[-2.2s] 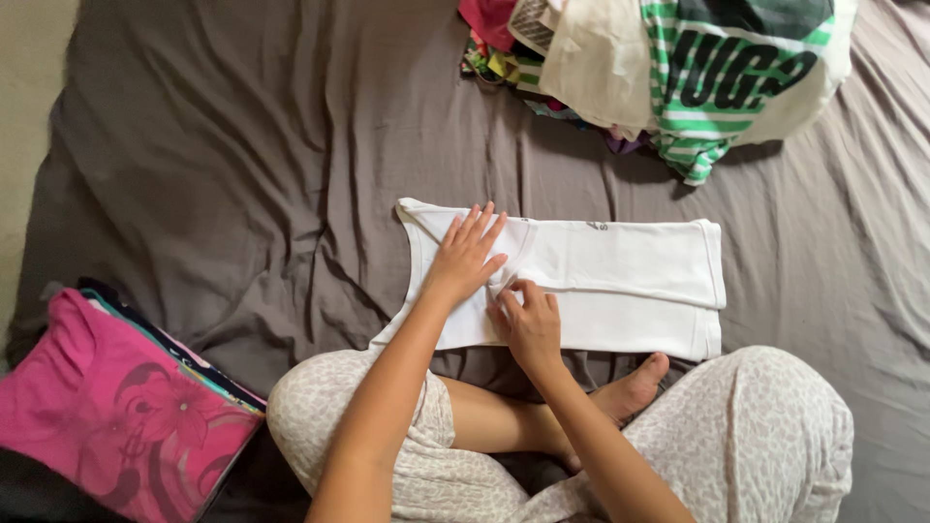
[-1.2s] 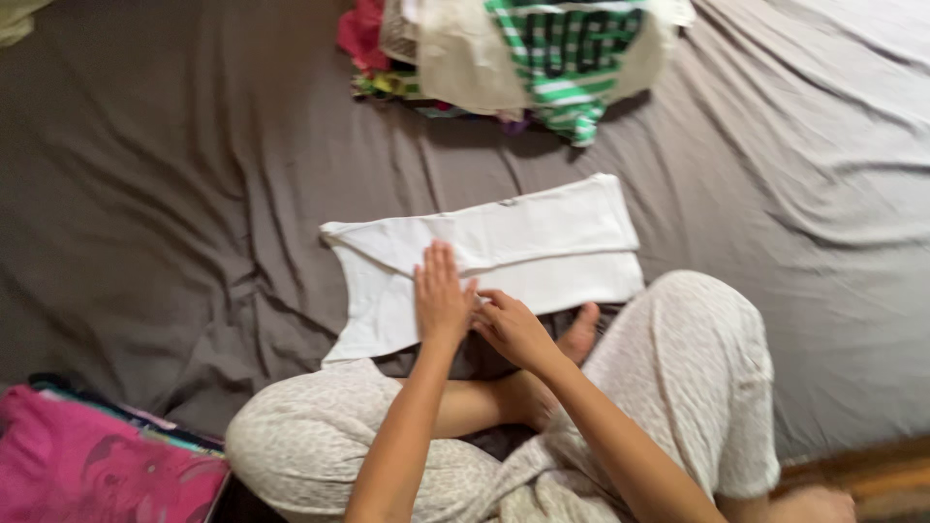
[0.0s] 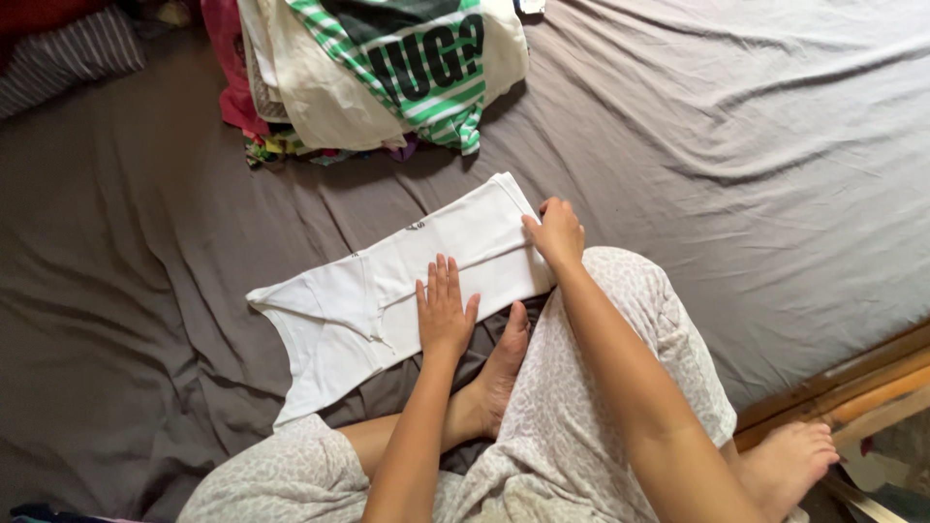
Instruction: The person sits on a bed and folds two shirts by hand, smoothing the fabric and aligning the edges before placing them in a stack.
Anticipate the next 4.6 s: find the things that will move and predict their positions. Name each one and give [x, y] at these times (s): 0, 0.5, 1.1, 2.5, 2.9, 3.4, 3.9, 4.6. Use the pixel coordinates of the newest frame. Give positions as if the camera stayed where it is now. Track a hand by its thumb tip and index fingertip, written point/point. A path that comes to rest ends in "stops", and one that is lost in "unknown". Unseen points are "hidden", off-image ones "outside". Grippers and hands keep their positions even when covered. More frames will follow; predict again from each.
white printed T-shirt: [407, 288] [407, 300] [365, 336] [381, 318] [383, 317] [388, 322] [390, 322] [384, 315]
left hand: [478, 296]/[449, 258] [469, 288]/[448, 262] [378, 322]/[364, 299] [332, 340]/[321, 351] [423, 305]/[402, 282] [359, 315]/[323, 296] [397, 301]/[362, 278] [346, 300]/[312, 278]
right hand: [526, 218]/[544, 209] [501, 238]/[519, 217] [412, 392]/[394, 366] [438, 294]/[447, 292] [431, 310]/[427, 272] [419, 319]/[419, 279] [422, 319]/[422, 280] [368, 328]/[358, 292]

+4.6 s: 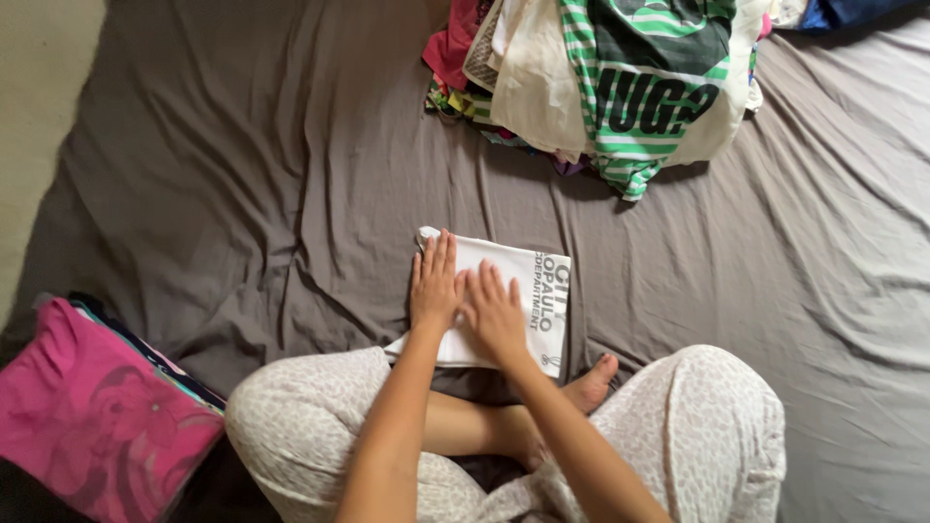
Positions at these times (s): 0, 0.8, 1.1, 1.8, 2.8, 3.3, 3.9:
white printed T-shirt: [488, 302] [489, 320] [487, 307] [483, 312] [489, 325] stops
left hand: [464, 270]/[449, 235] [464, 295]/[446, 260] [504, 350]/[494, 313] [481, 357]/[462, 316] [495, 330]/[489, 292] [501, 330]/[495, 292] [501, 325]/[491, 288]
right hand: [466, 304]/[476, 269] [534, 321]/[556, 291] [537, 331]/[558, 306] [545, 354]/[575, 324] [502, 327]/[518, 294] [514, 309]/[536, 280] [533, 314]/[556, 283]

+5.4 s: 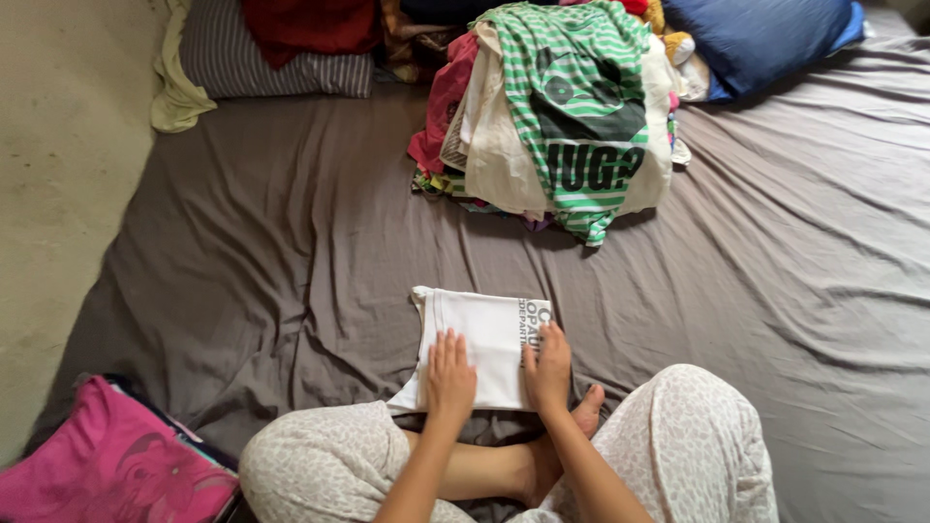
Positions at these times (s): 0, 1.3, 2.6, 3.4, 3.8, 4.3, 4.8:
white printed T-shirt: [481, 352] [511, 333] stops
left hand: [476, 365]/[461, 333] [449, 350]/[472, 358] [511, 340]/[495, 308] [487, 348]/[467, 318] stops
right hand: [527, 346]/[545, 325] [500, 402]/[498, 395] [520, 340]/[543, 312] [517, 325]/[542, 296] [515, 336]/[536, 307] [519, 341]/[539, 312] [524, 335]/[547, 308]

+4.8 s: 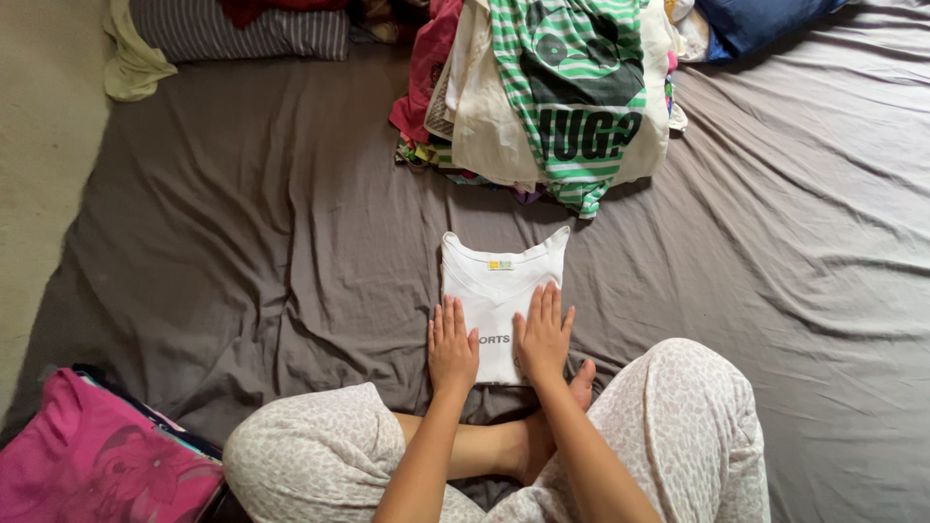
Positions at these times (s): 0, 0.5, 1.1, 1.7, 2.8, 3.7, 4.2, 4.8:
white printed T-shirt: [500, 312] [499, 314] [499, 315] [498, 316] [497, 312] [433, 371] [264, 436] outside
left hand: [476, 330]/[455, 298] [476, 332]/[454, 301] [476, 331]/[455, 300] [474, 333]/[453, 302] [464, 327]/[468, 326] [387, 354]/[403, 350] [241, 421]/[267, 401] outside/[6, 462]
right hand: [516, 317]/[541, 288] [511, 318]/[534, 287] [510, 317]/[535, 287] [514, 320]/[536, 290] [537, 334]/[560, 321] [494, 365]/[481, 369] [384, 377]/[378, 356] [111, 362]/[92, 336]

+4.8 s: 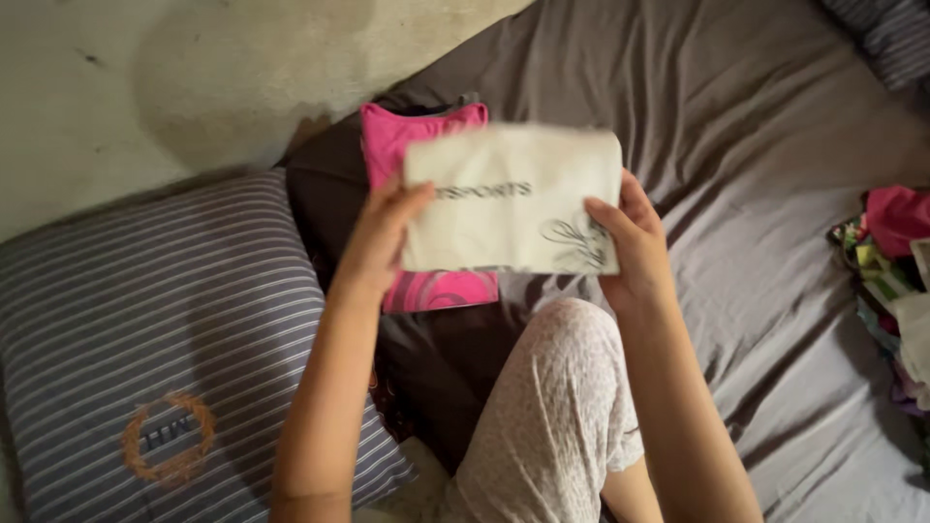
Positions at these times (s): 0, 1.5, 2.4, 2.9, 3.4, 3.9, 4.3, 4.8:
white printed T-shirt: [511, 200] [441, 210] [448, 213] [461, 237] hidden hidden hidden hidden
left hand: [431, 194]/[442, 187] [392, 253]/[383, 251] [465, 257]/[444, 217] [629, 271]/[615, 212] outside outside outside outside
right hand: [592, 203]/[596, 168] [500, 260]/[509, 258] [502, 263]/[511, 261] [775, 351]/[780, 332] outside outside outside unknown

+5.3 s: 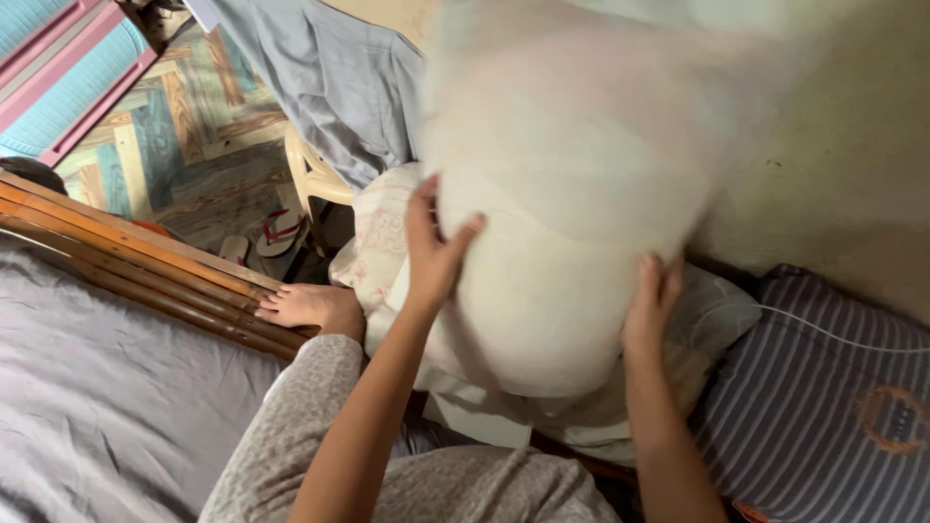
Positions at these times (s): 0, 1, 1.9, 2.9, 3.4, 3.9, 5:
white plastic bag of clothes: [567, 182] [614, 217] hidden hidden hidden hidden hidden
left hand: [478, 219]/[440, 178] [307, 251]/[219, 211] outside outside outside outside outside
right hand: [650, 254]/[654, 231] [378, 244]/[363, 208] outside outside outside outside outside

